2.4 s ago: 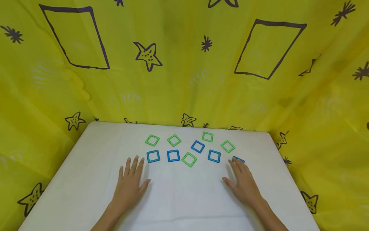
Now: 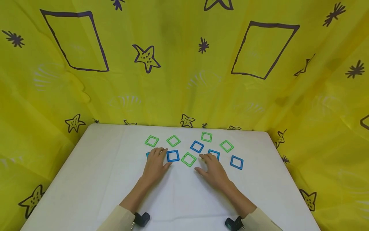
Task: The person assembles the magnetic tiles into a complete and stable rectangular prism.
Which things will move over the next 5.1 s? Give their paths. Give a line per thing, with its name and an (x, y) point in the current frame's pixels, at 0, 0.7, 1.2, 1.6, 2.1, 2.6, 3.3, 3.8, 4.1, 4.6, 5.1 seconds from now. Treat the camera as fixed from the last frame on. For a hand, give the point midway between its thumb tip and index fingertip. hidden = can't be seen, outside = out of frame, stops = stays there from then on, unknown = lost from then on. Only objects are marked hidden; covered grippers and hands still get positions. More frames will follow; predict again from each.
blue square magnetic tile: (173, 156) (173, 156) (173, 155) (174, 158) (176, 162) (178, 167) (182, 169) stops
green square magnetic tile: (189, 159) (189, 159) (189, 159) (189, 159) (193, 163) (195, 166) (195, 169) stops
left hand: (172, 156) (174, 155) (175, 156) (175, 158) (177, 162) (180, 167) (185, 170) stops
right hand: (199, 162) (196, 161) (194, 161) (193, 161) (197, 164) (200, 167) (200, 169) stops

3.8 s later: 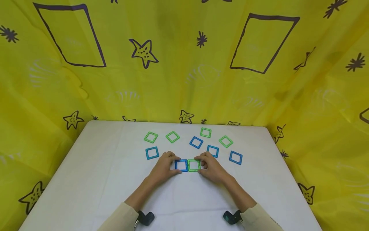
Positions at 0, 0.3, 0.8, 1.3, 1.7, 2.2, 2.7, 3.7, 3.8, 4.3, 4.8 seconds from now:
blue square magnetic tile: (152, 153) (152, 153) (152, 153) (152, 153) (152, 153) (152, 153) (152, 153) (152, 153) (153, 154) (158, 157) (159, 158)
left hand: (184, 166) (184, 166) (186, 166) (186, 166) (186, 165) (180, 160) (165, 152) (155, 154) (155, 154) (160, 158) (162, 158)

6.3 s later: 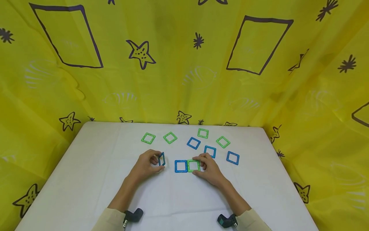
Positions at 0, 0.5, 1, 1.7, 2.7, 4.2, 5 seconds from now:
blue square magnetic tile: (161, 159) (161, 159) (163, 159) (172, 162) (174, 162) (175, 159) (174, 156)
left hand: (165, 162) (164, 162) (166, 161) (175, 162) (178, 163) (178, 161) (177, 157)

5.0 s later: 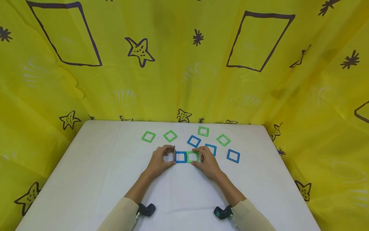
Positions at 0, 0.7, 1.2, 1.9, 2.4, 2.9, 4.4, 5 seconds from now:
right hand: (195, 157) (195, 156) (195, 156) (197, 154) (205, 150) (211, 149) (213, 148) (216, 150)

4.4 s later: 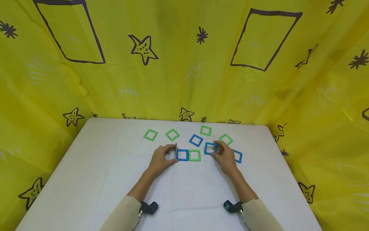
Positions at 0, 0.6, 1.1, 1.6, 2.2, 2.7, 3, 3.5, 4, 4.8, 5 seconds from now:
blue square magnetic tile: (210, 148) (211, 150) (208, 151) (199, 152) (192, 154) (190, 154) (187, 154) (184, 155) stops
right hand: (215, 148) (218, 150) (216, 151) (207, 152) (199, 155) (197, 155) (195, 156) (192, 156) stops

